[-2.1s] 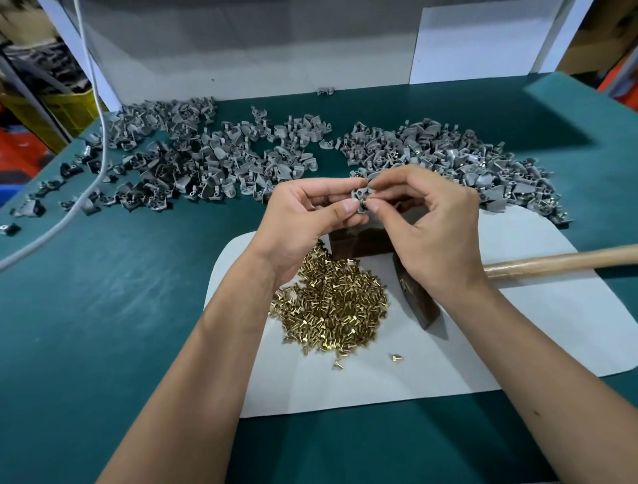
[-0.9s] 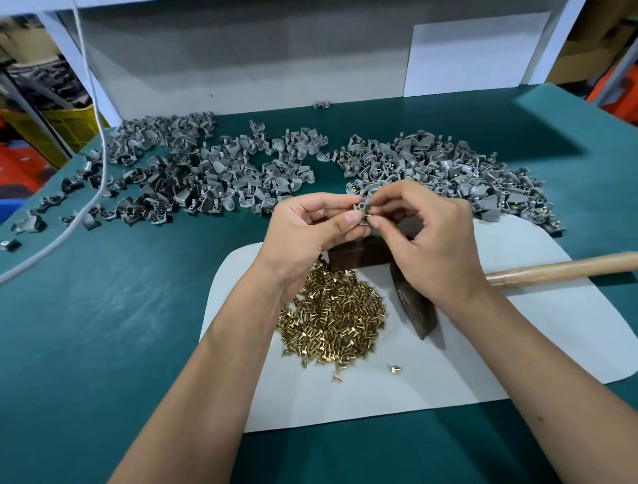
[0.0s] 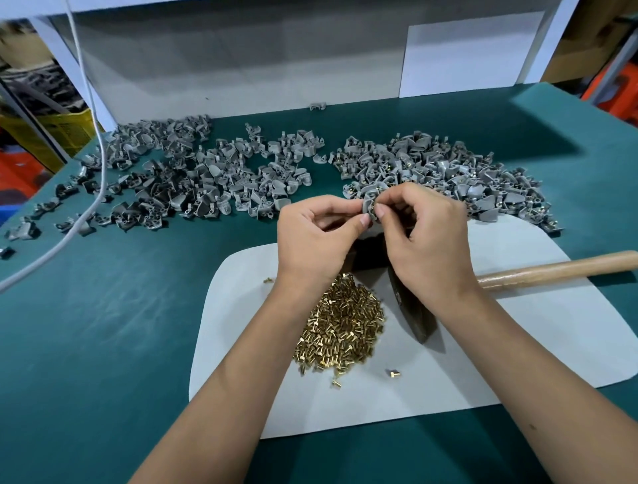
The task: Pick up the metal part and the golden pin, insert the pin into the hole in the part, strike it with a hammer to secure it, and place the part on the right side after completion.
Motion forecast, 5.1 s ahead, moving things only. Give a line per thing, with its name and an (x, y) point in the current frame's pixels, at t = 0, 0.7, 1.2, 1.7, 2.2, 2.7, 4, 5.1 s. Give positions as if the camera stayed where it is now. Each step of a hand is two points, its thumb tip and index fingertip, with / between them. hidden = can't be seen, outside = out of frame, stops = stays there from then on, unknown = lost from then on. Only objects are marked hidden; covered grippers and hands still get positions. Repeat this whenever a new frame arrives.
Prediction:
wooden-handled hammer: (496, 280) (496, 280) (488, 286) (489, 230) (472, 230) (483, 205) (478, 204) (497, 275)
small gray metal part: (370, 207) (370, 216) (366, 220) (363, 223) (361, 228) (363, 226) stops
left hand: (366, 223)/(361, 210) (373, 230)/(370, 218) (364, 224)/(360, 216) (358, 229)/(354, 225) (356, 229)/(359, 221) (357, 230)/(359, 223) (355, 229)/(357, 222) (353, 222)/(358, 222)
right hand: (383, 204)/(378, 204) (384, 210)/(375, 207) (435, 293)/(434, 277) (418, 218)/(428, 232) (387, 184)/(396, 199) (400, 168)/(410, 180) (385, 158)/(397, 175) (357, 233)/(355, 216)

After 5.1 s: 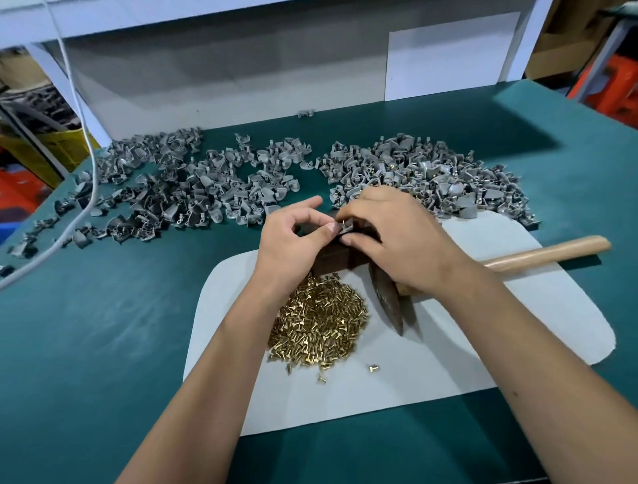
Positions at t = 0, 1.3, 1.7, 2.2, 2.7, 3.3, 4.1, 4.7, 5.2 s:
small gray metal part: hidden (259, 235) (264, 236) (285, 212) (332, 218) (341, 219) (336, 221) (342, 212) (346, 216)
golden pin: hidden hidden (292, 308) (316, 242) (336, 221) (348, 226) (340, 217) hidden hidden
left hand: (336, 225)/(340, 225) (251, 239)/(253, 218) (257, 242)/(254, 229) (283, 217)/(283, 206) (328, 225)/(327, 212) (340, 230)/(332, 221) (328, 208)/(336, 210) (347, 227)/(337, 208) (349, 230)/(344, 216)
right hand: (339, 235)/(337, 219) (273, 344)/(277, 338) (289, 307)/(294, 305) (325, 242)/(312, 239) (340, 221)/(343, 193) (356, 230)/(354, 224) (347, 215)/(342, 208) (355, 207)/(350, 205) (359, 214)/(354, 214)

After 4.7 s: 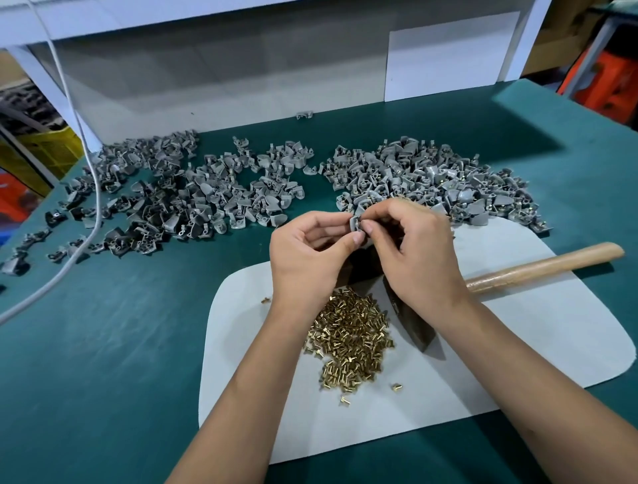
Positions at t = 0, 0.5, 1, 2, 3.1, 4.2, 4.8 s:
wooden-handled hammer: (495, 279) (495, 279) (495, 279) (467, 235) (470, 236) (467, 217) (514, 260)
small gray metal part: (357, 225) (360, 228) (363, 232) (360, 238) stops
left hand: (362, 240)/(351, 220) (363, 242)/(359, 229) (370, 246)/(364, 226) (350, 242)/(350, 238) (348, 242)/(349, 242) (348, 243)/(349, 241) (350, 245)/(353, 248)
right hand: (371, 219)/(365, 218) (373, 226)/(368, 226) (373, 225)/(364, 228) (389, 203)/(407, 230) (382, 206)/(398, 223) (383, 178)/(395, 194) (428, 304)/(431, 289)

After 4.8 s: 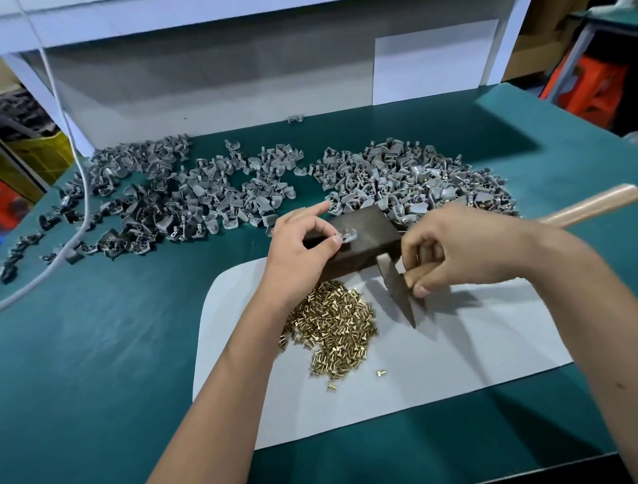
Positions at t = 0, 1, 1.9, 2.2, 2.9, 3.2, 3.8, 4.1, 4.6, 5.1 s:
wooden-handled hammer: (488, 250) (494, 278) stops
small gray metal part: (348, 237) (415, 170) hidden hidden hidden hidden hidden hidden hidden hidden
small gray metal part: hidden hidden (269, 220) (272, 220) (277, 205) (275, 207) (342, 200) (358, 204) (356, 209) (359, 212)
golden pin: (382, 373) (382, 373) (378, 369) (360, 365) (337, 245) (346, 233) (359, 209) (360, 203) (360, 203) hidden
left hand: (338, 240)/(340, 243) (320, 222)/(328, 221) (268, 224)/(259, 214) (270, 217)/(269, 219) (279, 211)/(280, 218) (288, 207)/(279, 200) (340, 201)/(340, 193) (354, 210)/(356, 196) (366, 225)/(357, 197) (364, 227)/(357, 198)
right hand: (411, 294)/(414, 280) (397, 185)/(406, 153) (375, 377)/(367, 364) (361, 364)/(355, 362) (344, 248)/(335, 243) (353, 238)/(344, 227) (368, 208)/(360, 203) stops

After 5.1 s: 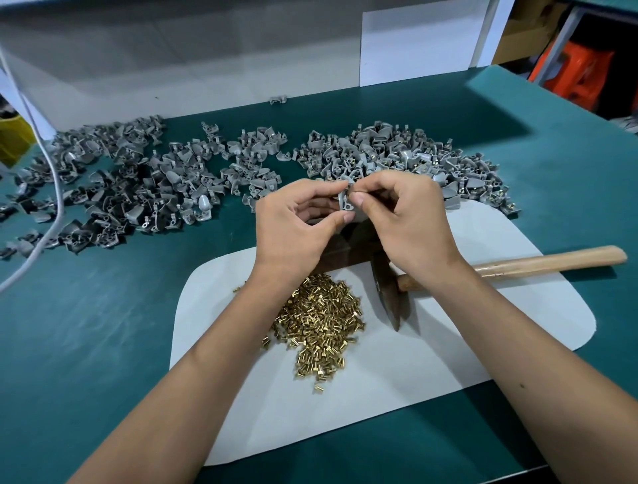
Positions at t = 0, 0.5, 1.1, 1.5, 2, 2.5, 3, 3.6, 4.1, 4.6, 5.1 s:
wooden-handled hammer: (488, 270) (488, 270) (488, 270) (488, 270) (479, 243) (444, 191) (448, 218) (443, 224) (456, 196) (458, 207) (454, 222)
small gray metal part: (346, 201) (345, 203) (350, 208) (343, 212) (342, 220) stops
left hand: (352, 217)/(344, 185) (348, 217)/(342, 188) (350, 219)/(349, 188) (337, 204)/(341, 203) (331, 224)/(335, 215) (332, 225)/(330, 224) stops
right hand: (356, 195)/(349, 190) (353, 198)/(346, 195) (360, 206)/(352, 207) (394, 257)/(405, 257) (414, 260)/(407, 249) (379, 151)/(385, 182) (356, 195)/(372, 210) (353, 191)/(367, 201) (368, 160)/(372, 173) (357, 184)/(372, 199) (351, 177)/(364, 186)

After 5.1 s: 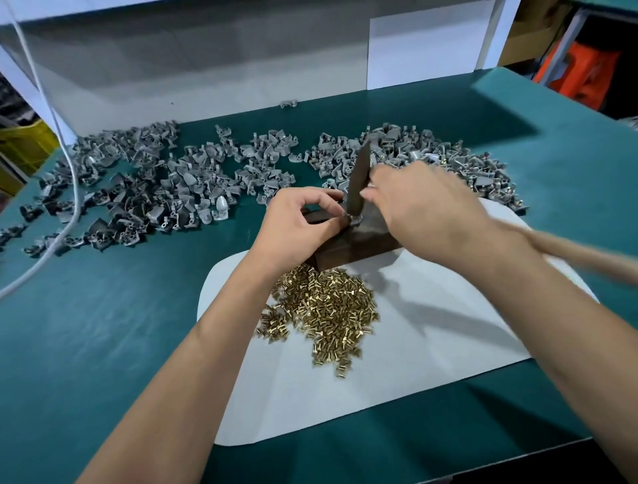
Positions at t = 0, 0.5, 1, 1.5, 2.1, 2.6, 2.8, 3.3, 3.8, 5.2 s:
wooden-handled hammer: (464, 217) (485, 221) (479, 266) stops
small gray metal part: (354, 220) (353, 217) (357, 212) (369, 199) (379, 195) hidden hidden hidden hidden hidden
small gray metal part: hidden hidden hidden hidden (282, 215) (284, 214) (277, 201) (281, 185) (302, 176) (354, 207)
golden pin: hidden hidden hidden hidden hidden hidden hidden (285, 326) (316, 217) (358, 204)
left hand: (342, 223)/(340, 221) (343, 222)/(342, 222) (345, 219)/(347, 224) (303, 193)/(304, 204) (286, 220)/(293, 213) (297, 215)/(288, 205) (291, 202)/(279, 193) (285, 195)/(277, 176) (309, 193)/(297, 171) (350, 220)/(349, 198)
right hand: (365, 175)/(377, 184) (409, 276)/(401, 262) (354, 224)/(348, 204) (372, 205)/(369, 193) (383, 202)/(379, 184) (310, 256)/(303, 242) (264, 328)/(258, 317) (280, 323)/(282, 323) (322, 218)/(319, 210) (365, 209)/(371, 207)

